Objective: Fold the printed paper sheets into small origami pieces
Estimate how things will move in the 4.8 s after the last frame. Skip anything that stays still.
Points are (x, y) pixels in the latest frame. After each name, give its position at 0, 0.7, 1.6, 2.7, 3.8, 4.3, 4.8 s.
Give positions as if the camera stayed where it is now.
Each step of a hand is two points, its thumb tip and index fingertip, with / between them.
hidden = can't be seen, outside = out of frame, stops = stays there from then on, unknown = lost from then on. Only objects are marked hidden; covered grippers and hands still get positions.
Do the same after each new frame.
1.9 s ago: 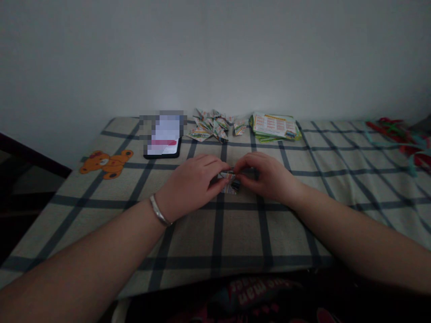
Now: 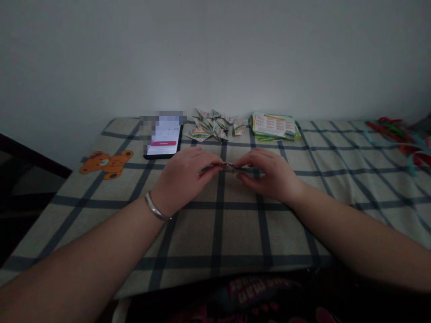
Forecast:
small folded printed paper: (230, 168) (229, 177) (229, 182) (231, 182) stops
left hand: (220, 168)/(222, 165) (222, 179)/(223, 177) (222, 190)/(222, 190) (225, 193)/(221, 194) (223, 189)/(221, 193) (222, 188)/(221, 191) (223, 185)/(221, 186)
right hand: (240, 175)/(236, 169) (240, 182)/(236, 182) (238, 195)/(234, 194) (238, 184)/(241, 184) (247, 182)/(248, 183) (244, 183)/(248, 185) (238, 183)/(242, 184)

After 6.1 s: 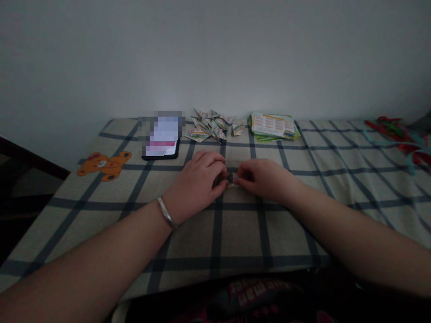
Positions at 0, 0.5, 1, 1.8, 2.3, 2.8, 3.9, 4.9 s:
left hand: (225, 181)/(223, 179) (227, 186)/(227, 186) (227, 186)/(227, 188) (224, 190)/(235, 186) (218, 192)/(228, 191) (215, 191)/(225, 192) (216, 191)/(231, 188) (225, 191)/(225, 187)
right hand: (237, 180)/(242, 181) (239, 180)/(242, 179) (243, 181)/(241, 179) (252, 177)/(244, 185) (254, 180)/(245, 185) (252, 181)/(249, 185) (244, 184)/(243, 186) (238, 181)/(237, 180)

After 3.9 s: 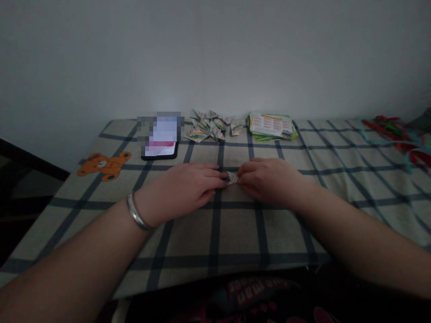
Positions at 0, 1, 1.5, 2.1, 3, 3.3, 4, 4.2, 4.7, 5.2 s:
small folded printed paper: (231, 179) (227, 178) (225, 173) (222, 169) (223, 171) (224, 172) (225, 179) stops
left hand: (214, 191)/(229, 188) (223, 190)/(223, 186) (221, 180)/(225, 170) (224, 172)/(223, 168) (222, 169)/(223, 164) (222, 171)/(224, 165) (222, 180)/(228, 177) (224, 183)/(228, 180) (221, 184)/(227, 182) (221, 183)/(225, 182)
right hand: (242, 183)/(241, 185) (236, 180)/(235, 179) (235, 175)/(233, 174) (229, 174)/(230, 172) (225, 174)/(226, 167) (225, 175)/(226, 167) (230, 176)/(228, 174) (230, 177)/(228, 174) (228, 179)/(228, 175) (225, 181)/(227, 175)

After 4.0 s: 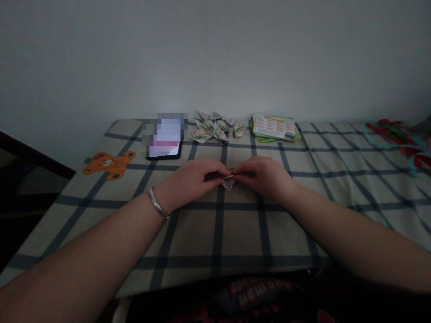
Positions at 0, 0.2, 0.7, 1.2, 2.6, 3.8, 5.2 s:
left hand: (226, 181)/(231, 178) (227, 185)/(231, 181) (224, 185)/(230, 183) (224, 184)/(229, 183) (227, 183)/(223, 179) (228, 179)/(224, 176) (227, 177)/(222, 179)

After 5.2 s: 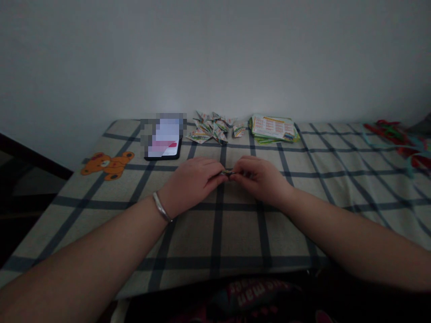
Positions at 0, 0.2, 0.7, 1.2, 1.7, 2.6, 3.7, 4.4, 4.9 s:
left hand: (227, 178)/(221, 179) (225, 174)/(221, 177) (227, 181)/(220, 181) (223, 180)/(222, 181) (223, 179)/(227, 178) (223, 179)/(226, 181) (217, 175)/(220, 174) (221, 174)/(216, 175) (219, 178)/(217, 173)
right hand: (232, 177)/(236, 181) (232, 176)/(235, 179) (231, 178)/(228, 177) (231, 180)/(230, 180) (232, 178)/(232, 177) (233, 181)/(231, 180) (238, 174)/(232, 176) (234, 171)/(241, 176) (237, 174)/(240, 175)

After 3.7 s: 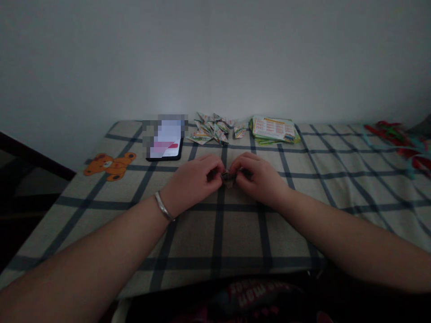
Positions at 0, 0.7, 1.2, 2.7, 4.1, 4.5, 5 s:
right hand: (238, 175)/(232, 177) (234, 172)/(242, 177) (237, 175)/(240, 176) (233, 179)/(231, 177) (235, 186)/(239, 179) (235, 178)/(242, 180) (235, 176)/(240, 178)

